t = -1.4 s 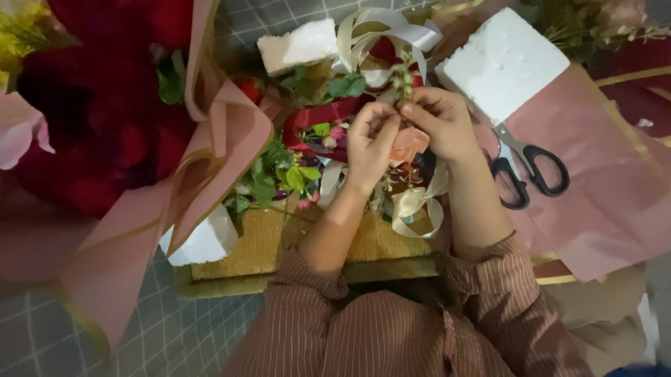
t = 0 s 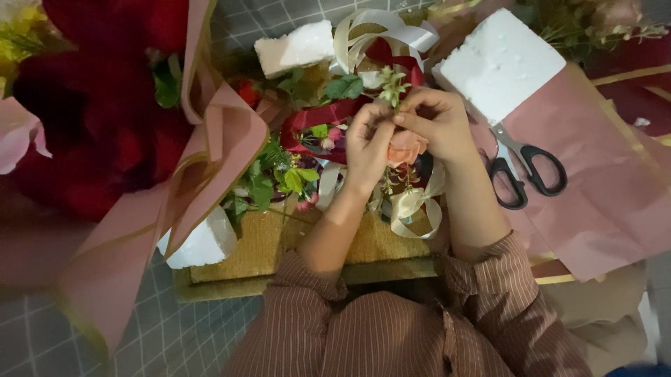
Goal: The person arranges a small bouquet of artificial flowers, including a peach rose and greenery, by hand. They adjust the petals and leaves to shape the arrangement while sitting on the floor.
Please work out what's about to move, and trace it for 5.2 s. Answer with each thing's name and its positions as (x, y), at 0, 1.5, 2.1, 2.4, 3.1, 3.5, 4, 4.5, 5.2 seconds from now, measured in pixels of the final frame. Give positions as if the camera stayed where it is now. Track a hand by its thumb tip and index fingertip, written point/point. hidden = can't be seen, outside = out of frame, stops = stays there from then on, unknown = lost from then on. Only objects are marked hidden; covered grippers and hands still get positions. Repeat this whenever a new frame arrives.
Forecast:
right hand: (390, 118)/(398, 115) (403, 107)/(404, 88) (390, 101)/(392, 98) (391, 107)/(397, 92) (390, 105)/(395, 95) (391, 101)/(396, 94) (398, 98)/(400, 105) (402, 103)/(404, 90) (415, 102)/(399, 96)

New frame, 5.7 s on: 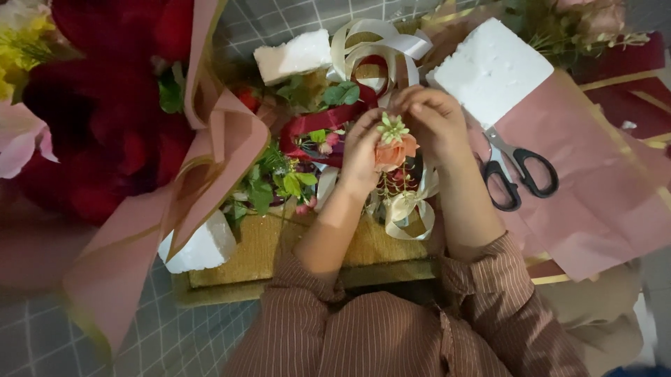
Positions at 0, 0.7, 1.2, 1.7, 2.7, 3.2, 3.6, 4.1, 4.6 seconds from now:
artificial peach rose with green bud sprigs: (393, 146) (398, 148) (399, 134) (405, 142) (403, 138) (405, 138) (398, 135) stops
left hand: (384, 120)/(389, 114) (388, 123)/(390, 116) (388, 118)/(393, 115) (401, 125)/(401, 113) (398, 125)/(395, 111) (409, 126)/(403, 117) (394, 118)/(399, 120) (393, 121)/(402, 130) (391, 124)/(398, 130)
right hand: (411, 106)/(400, 110) (406, 125)/(391, 98) (401, 108)/(410, 94) (398, 117)/(433, 111) (411, 109)/(409, 107) (409, 116)/(409, 113) (400, 114)/(400, 109) (400, 107)/(404, 97) (397, 110)/(402, 103)

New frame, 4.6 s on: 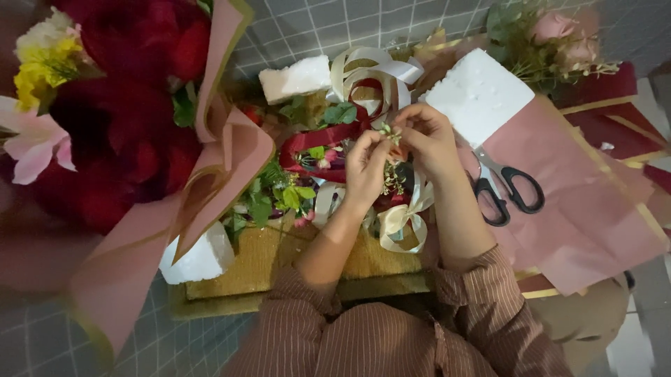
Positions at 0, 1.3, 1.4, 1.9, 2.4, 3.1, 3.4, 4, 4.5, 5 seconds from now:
left hand: (387, 141)/(393, 146) (384, 136)/(390, 142) (383, 136)/(389, 143) (386, 130)/(389, 129) (379, 128)/(381, 124) (382, 130)/(383, 126) (383, 130)/(383, 126) (379, 130)/(380, 127) (375, 129)/(376, 126) (374, 129)/(375, 125)
right hand: (392, 128)/(396, 121) (389, 128)/(389, 119) (391, 129)/(390, 117) (397, 123)/(400, 117) (389, 124)/(391, 119) (395, 123)/(405, 116) (394, 121)/(406, 118) (398, 118)/(401, 116) (391, 122)/(389, 118) (389, 130)/(384, 128)

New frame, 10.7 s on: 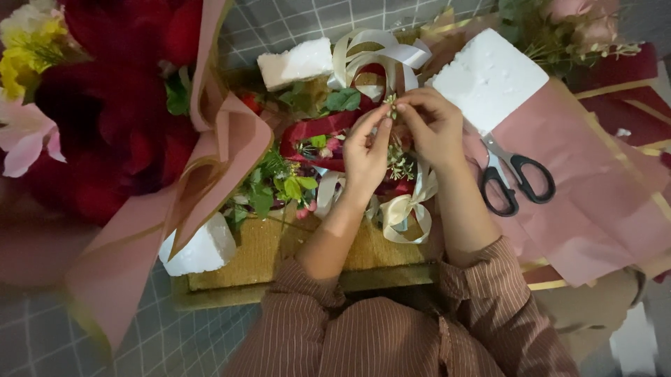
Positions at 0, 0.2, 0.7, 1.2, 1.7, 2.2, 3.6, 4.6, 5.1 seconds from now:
right hand: (397, 103)/(396, 102) (394, 108)/(395, 105) (386, 118)/(390, 112) (395, 112)/(396, 102) (407, 117)/(390, 104) (407, 121)/(390, 108) (394, 115)/(394, 110) (390, 126)/(388, 122) (394, 122)/(391, 117)

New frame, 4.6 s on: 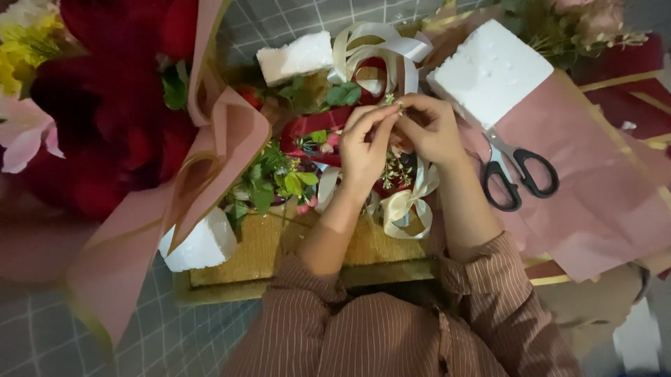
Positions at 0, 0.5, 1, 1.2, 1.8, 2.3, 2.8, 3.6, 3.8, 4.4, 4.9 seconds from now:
right hand: (391, 121)/(389, 117) (394, 117)/(392, 112) (392, 119)/(390, 113) (391, 121)/(390, 114) (391, 120)/(389, 114) (390, 120)/(393, 112) (389, 119)/(391, 116) (397, 118)/(395, 113) (398, 119)/(396, 114) (389, 127)/(386, 122) (379, 131)/(381, 117)

